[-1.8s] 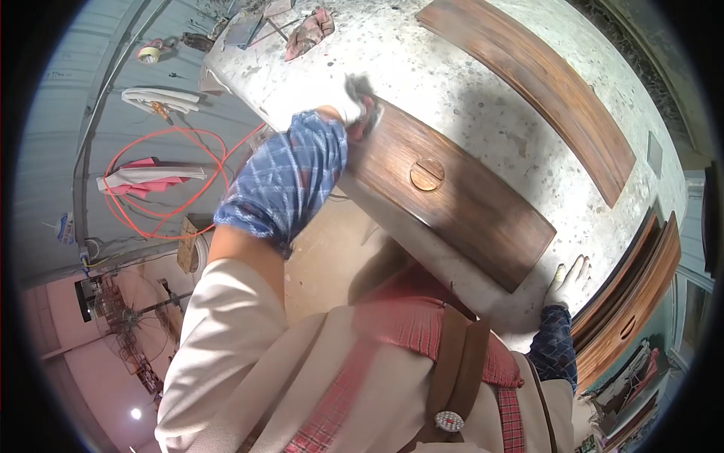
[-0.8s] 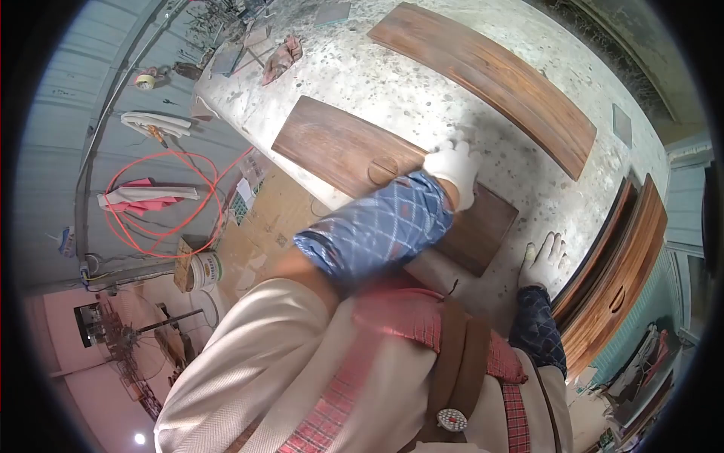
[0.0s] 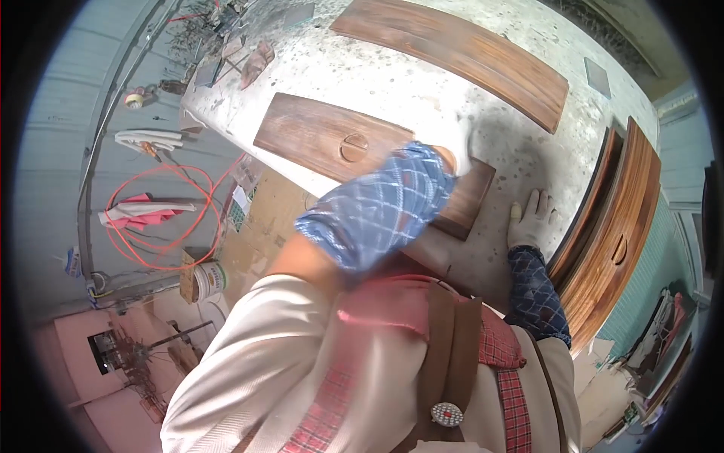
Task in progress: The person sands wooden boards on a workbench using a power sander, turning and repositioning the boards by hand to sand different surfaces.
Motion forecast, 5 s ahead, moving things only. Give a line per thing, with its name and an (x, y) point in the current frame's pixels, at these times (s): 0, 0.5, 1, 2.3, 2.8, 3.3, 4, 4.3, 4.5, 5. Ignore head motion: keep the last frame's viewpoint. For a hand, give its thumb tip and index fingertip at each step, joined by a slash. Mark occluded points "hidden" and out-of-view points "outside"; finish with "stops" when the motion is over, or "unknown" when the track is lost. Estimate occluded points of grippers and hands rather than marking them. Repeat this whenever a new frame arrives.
red and black power sander: (466, 153) (370, 174) (275, 123) (234, 178) (258, 138) (288, 101) (390, 115) (506, 154) (458, 140) (337, 119)
wooden board with round recessed handle: (371, 155) (371, 155) (370, 150) (350, 157) (377, 138) (388, 150) (388, 155) (394, 148) stops
left hand: (469, 147)/(462, 122) (373, 185)/(369, 167) (275, 119)/(270, 106) (227, 178)/(217, 165) (256, 147)/(246, 128) (285, 96)/(277, 84) (386, 116)/(391, 99) (497, 151)/(510, 142) (522, 160)/(528, 149) (333, 121)/(344, 106)
right hand: (517, 205)/(538, 191) (526, 208)/(545, 191) (498, 200)/(522, 197) (364, 163)/(384, 146) (401, 162)/(414, 136) (431, 162)/(449, 137) (397, 158)/(432, 126) (471, 148)/(507, 138) (482, 157)/(515, 145) (312, 128)/(341, 98)

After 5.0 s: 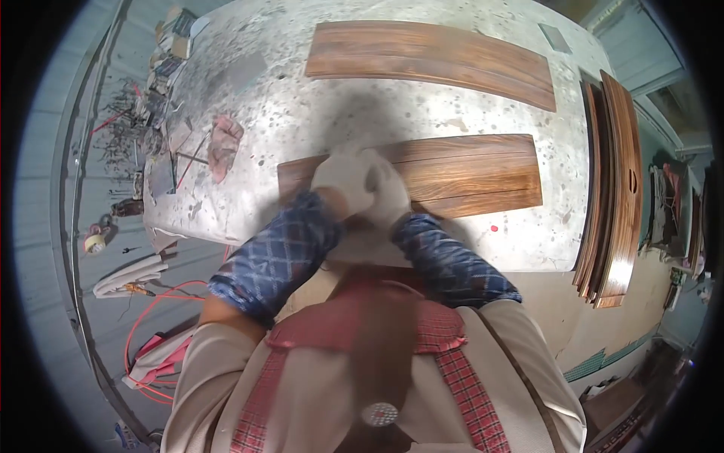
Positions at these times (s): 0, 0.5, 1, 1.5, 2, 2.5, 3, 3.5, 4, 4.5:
red and black power sander: (371, 179) (408, 207) (540, 166) (536, 202) (464, 213) (290, 187) (481, 142) (403, 144) (322, 152) (365, 211)
left hand: (370, 184)/(372, 162) (406, 213)/(413, 187) (541, 171)/(545, 152) (537, 200)/(545, 188) (466, 212)/(469, 200) (293, 198)/(289, 169) (480, 148)/(484, 128) (532, 148)/(534, 139) (324, 157)/(318, 141) (361, 218)/(363, 191)
right hand: (346, 200)/(361, 154) (377, 221)/(398, 181) (514, 168)/(537, 150) (511, 193)/(528, 176) (429, 213)/(443, 189) (290, 206)/(288, 171) (455, 152)/(479, 128) (533, 145)/(512, 125) (308, 174)/(311, 139) (339, 237)/(356, 183)

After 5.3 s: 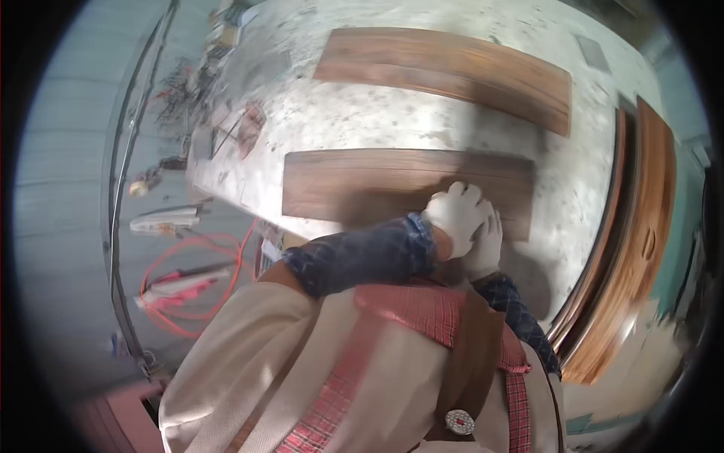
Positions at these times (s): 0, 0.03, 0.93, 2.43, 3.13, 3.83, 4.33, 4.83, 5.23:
red and black power sander: (475, 232) (458, 227) (304, 223) (335, 219) (270, 237) (310, 150) (285, 151) (290, 167) (373, 174)
wooden board with round recessed handle: (409, 189) (409, 189) (395, 218) (439, 61) stops
wooden board with round recessed handle: (648, 245) (648, 245) (648, 245) (646, 225) (479, 216) (382, 204) (374, 206) (378, 206) (365, 188)
left hand: (473, 235)/(477, 213) (456, 231)/(460, 209) (302, 231)/(291, 211) (325, 238)/(317, 205) (267, 250)/(250, 226) (314, 146)/(299, 132) (279, 155)/(271, 132) (289, 168)/(281, 150) (367, 173)/(365, 160)
right hand: (456, 231)/(475, 203) (448, 231)/(465, 200) (408, 212)/(422, 192) (579, 178)/(611, 156) (474, 256)/(475, 224) (441, 203)/(454, 175) (442, 206)/(454, 178) (449, 207)/(457, 179) (452, 206)/(463, 177)

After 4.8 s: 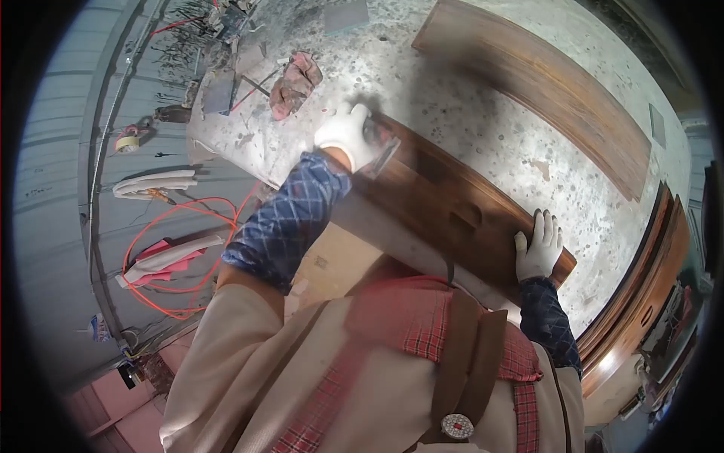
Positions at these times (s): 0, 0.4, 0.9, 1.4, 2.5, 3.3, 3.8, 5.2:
red and black power sander: (377, 144) (490, 192) (405, 143) (568, 268) (468, 241) (527, 233) (570, 279) (433, 161)
wooden board with round recessed handle: (462, 215) (448, 191) (469, 214) stops
left hand: (375, 145)/(370, 119) (484, 190)/(483, 172) (399, 133)/(392, 107) (563, 271)/(569, 248) (473, 249)/(458, 227) (535, 231)/(525, 210) (566, 285)/(572, 265) (435, 174)/(426, 147)
right hand: (523, 235)/(542, 212) (525, 233)/(545, 211) (519, 228)/(542, 207) (581, 259)/(598, 246) (579, 259)/(595, 246) (577, 259)/(594, 246) (578, 259)/(595, 246) (580, 248)/(598, 242)

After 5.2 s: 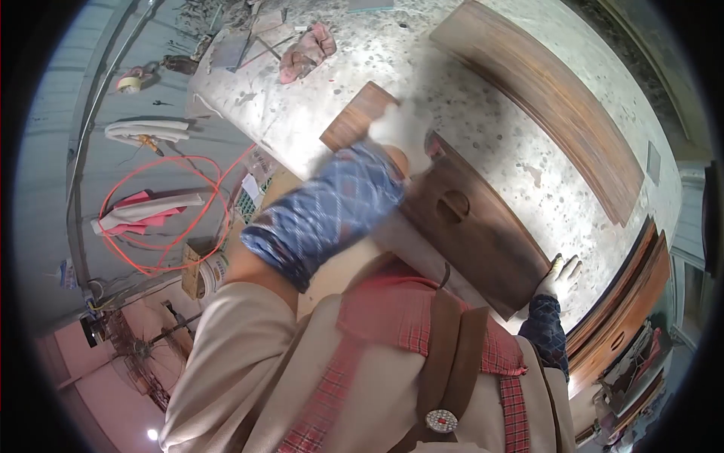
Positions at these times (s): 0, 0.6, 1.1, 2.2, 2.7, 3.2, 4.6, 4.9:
red and black power sander: (428, 145) (337, 226) (302, 246) (377, 105) (394, 124) (453, 148) (533, 222) (569, 271)
wooden board with round recessed handle: (450, 206) (448, 202) (438, 207) (460, 206) (457, 206) (453, 199) (472, 218) (472, 218)
left hand: (427, 158)/(422, 131) (336, 222)/(326, 194) (299, 252)/(279, 230) (372, 104)/(364, 79) (399, 126)/(390, 107) (453, 143)/(449, 126) (539, 225)/(534, 200) (570, 278)/(572, 256)
right hand: (558, 261)/(577, 258) (540, 235)/(555, 221) (500, 249)/(513, 228) (518, 241)/(538, 220) (522, 244)/(540, 221) (524, 242)/(543, 222) (567, 266)/(585, 257) (566, 264)/(584, 255)

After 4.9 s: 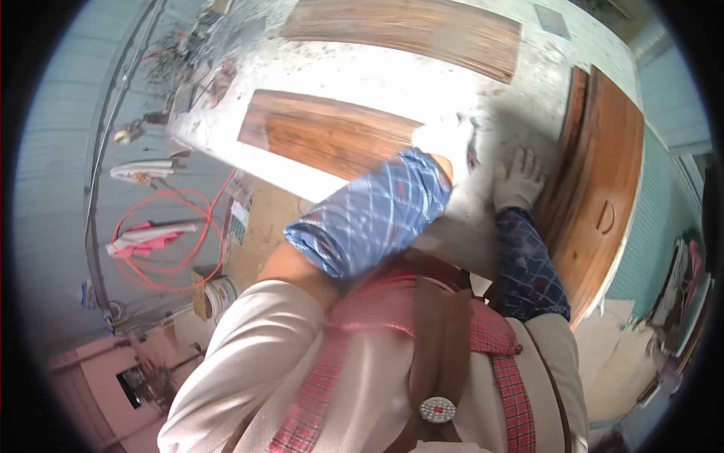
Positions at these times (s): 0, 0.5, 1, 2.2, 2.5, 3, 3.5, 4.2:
red and black power sander: (467, 147) (314, 141) (325, 112) (278, 131) (370, 172) (384, 135) (411, 152) (290, 104)
left hand: (472, 154)/(461, 130) (311, 142)/(301, 133) (326, 112)/(325, 100) (274, 132)/(272, 119) (373, 174)/(366, 158) (386, 131)/(375, 120) (415, 150)/(397, 130) (290, 101)/(285, 90)
right hand: (501, 164)/(523, 150) (516, 172)/(535, 156) (520, 174)/(539, 158) (522, 175)/(539, 158) (511, 171)/(531, 155) (503, 166)/(525, 152) (508, 169)/(529, 156) (521, 176)/(540, 159)

